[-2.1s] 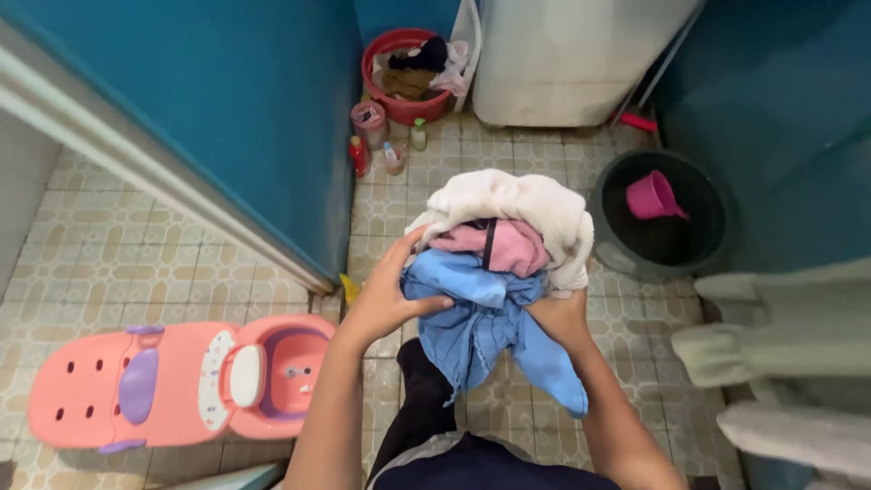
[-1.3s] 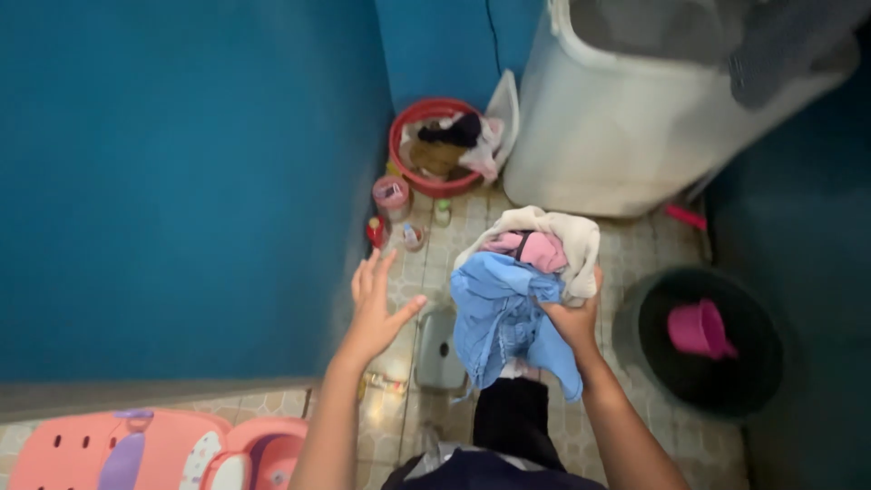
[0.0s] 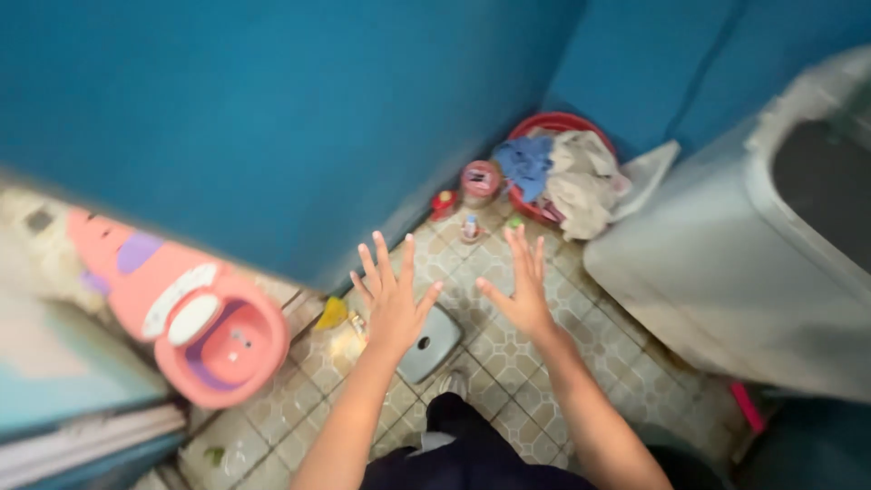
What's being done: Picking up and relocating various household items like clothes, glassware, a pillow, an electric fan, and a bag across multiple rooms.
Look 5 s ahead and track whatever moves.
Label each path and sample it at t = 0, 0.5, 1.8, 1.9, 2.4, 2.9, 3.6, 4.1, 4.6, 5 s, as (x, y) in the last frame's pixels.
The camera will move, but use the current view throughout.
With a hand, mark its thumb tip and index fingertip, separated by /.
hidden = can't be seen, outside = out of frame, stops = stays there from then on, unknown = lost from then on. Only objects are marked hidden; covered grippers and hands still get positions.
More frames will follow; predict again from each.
left hand: (441, 285)/(408, 239) (219, 450)/(147, 439) outside outside outside outside outside outside outside outside
right hand: (478, 284)/(509, 232) (272, 406)/(272, 338) outside outside outside outside outside outside outside outside

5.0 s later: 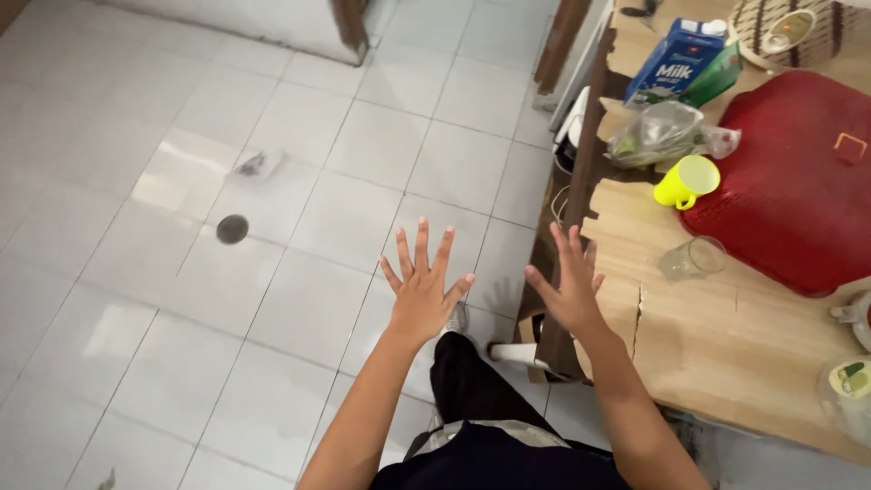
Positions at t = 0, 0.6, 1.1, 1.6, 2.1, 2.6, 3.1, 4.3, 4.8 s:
neon yellow plastic mug: (687, 181) (687, 181) (687, 181) (684, 203) (698, 221) (578, 349) (259, 427) outside outside
clear drinking glass: (693, 259) (693, 259) (693, 259) (704, 271) (671, 292) (507, 388) (174, 415) outside outside
left hand: (474, 277)/(450, 230) (593, 153)/(596, 111) (668, 211)/(657, 193) (679, 225)/(674, 214) (672, 233)/(720, 213) (546, 342)/(619, 364) (255, 395)/(280, 465) outside outside
right hand: (526, 272)/(553, 228) (641, 171)/(689, 156) (677, 255)/(749, 276) (681, 255)/(729, 282) (653, 272)/(696, 309) (512, 356)/(513, 422) (208, 394)/(138, 448) outside outside

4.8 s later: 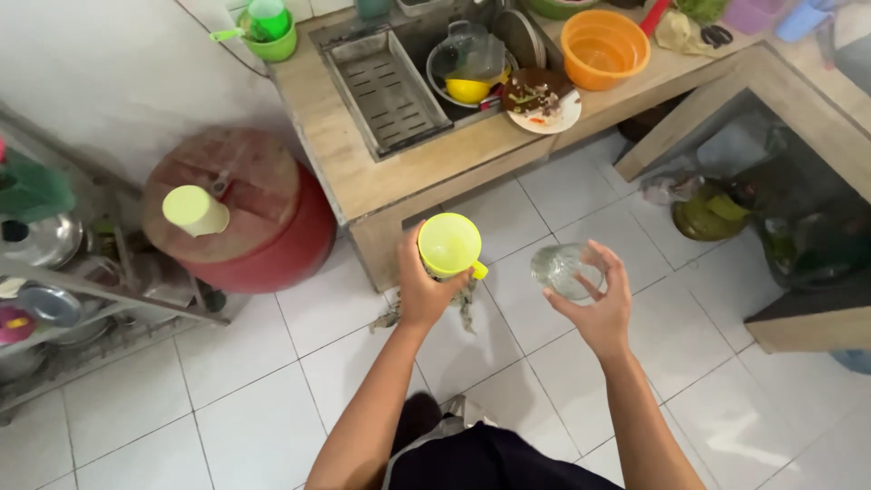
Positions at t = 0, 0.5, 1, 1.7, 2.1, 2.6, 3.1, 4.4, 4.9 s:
neon yellow plastic mug: (449, 245) (436, 107) (451, 38) (455, 63) (451, 63) (451, 63) (451, 63) (451, 63) hidden
clear drinking glass: (566, 271) (535, 112) (548, 41) (518, 26) (481, 55) hidden hidden hidden hidden
left hand: (470, 268)/(422, 224) (452, 118)/(416, 79) (464, 38)/(440, 9) (470, 61)/(441, 37) (449, 69)/(420, 47) (428, 106)/(409, 84) (435, 110)/(416, 91) (354, 346)/(308, 387) outside
right hand: (548, 291)/(592, 244) (518, 129)/(553, 85) (535, 54)/(565, 17) (518, 38)/(521, 8) (488, 69)/(475, 40) (464, 123)/(444, 116) (451, 137)/(439, 137) (358, 313)/(302, 271) outside

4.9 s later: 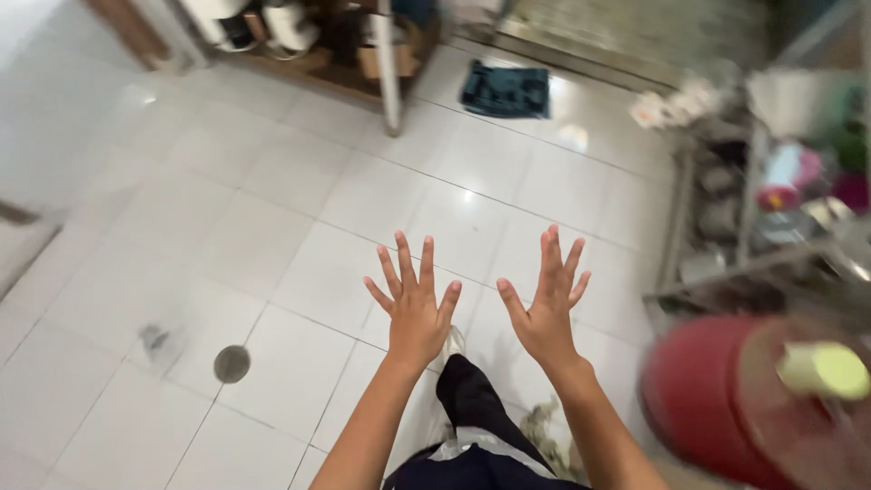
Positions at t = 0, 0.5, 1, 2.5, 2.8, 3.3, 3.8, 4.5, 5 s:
left hand: (460, 284)/(429, 239) (354, 124)/(313, 96) (215, 63)/(175, 51) outside outside outside outside outside outside
right hand: (499, 284)/(548, 234) (391, 116)/(417, 55) (238, 48)/outside outside outside outside outside outside outside

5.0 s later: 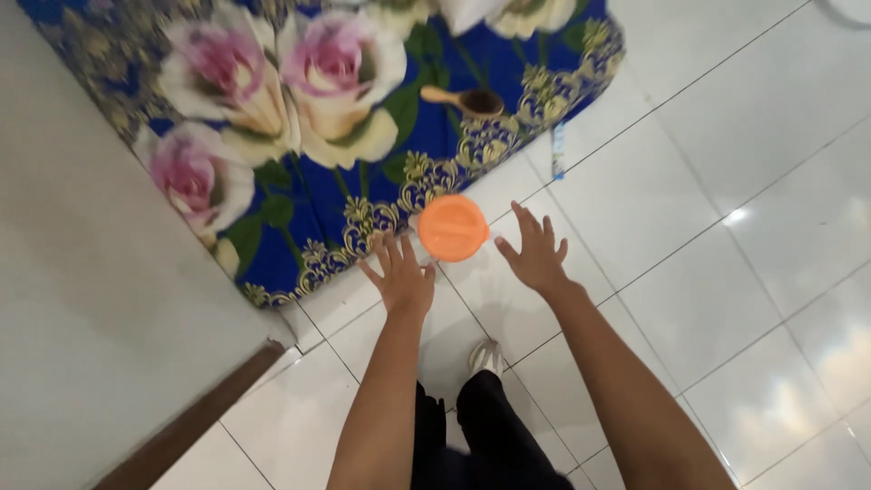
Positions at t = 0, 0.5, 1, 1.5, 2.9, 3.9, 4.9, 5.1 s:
clear pitcher with orange lid: (452, 229) (452, 229) (485, 237) (526, 264) outside outside outside outside
small cream ceramic mug: (425, 281) (425, 281) (438, 280) (420, 263) outside outside outside outside
left hand: (431, 268)/(402, 236) (429, 276)/(416, 261) (426, 282)/(423, 279) (407, 268)/(401, 271) outside outside outside outside
right hand: (496, 242)/(515, 205) (499, 254)/(508, 228) (513, 264)/(522, 260) (558, 303)/(566, 301) outside outside outside outside

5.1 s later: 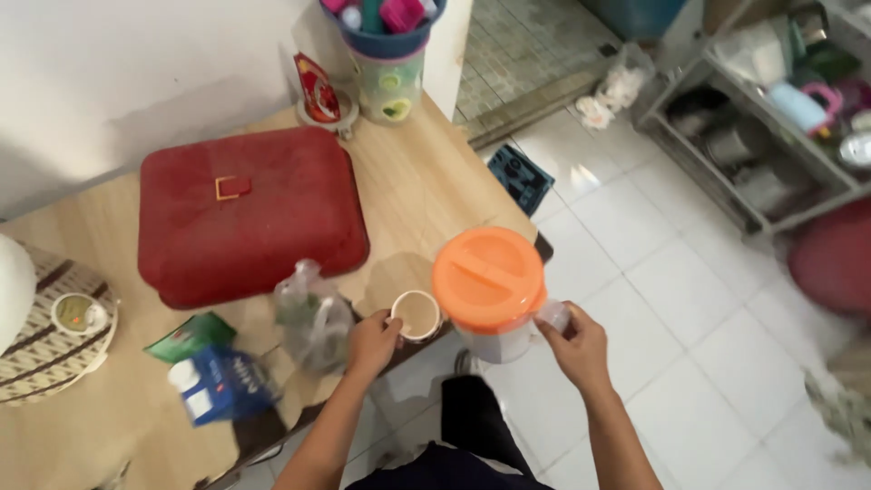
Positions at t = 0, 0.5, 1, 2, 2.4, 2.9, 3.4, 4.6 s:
clear pitcher with orange lid: (489, 290) (457, 205) (448, 172) (455, 153) (455, 153) hidden hidden hidden
small cream ceramic mug: (415, 316) (412, 246) (398, 236) (394, 235) (394, 235) hidden hidden hidden
left hand: (398, 318)/(397, 318) (401, 251)/(396, 253) (390, 243)/(387, 249) (363, 286)/(327, 262) outside outside outside unknown
right hand: (539, 319)/(550, 320) (510, 190)/(512, 189) (492, 160)/(494, 162) (407, 228)/(420, 171) (214, 460)/(166, 390) outside outside unknown

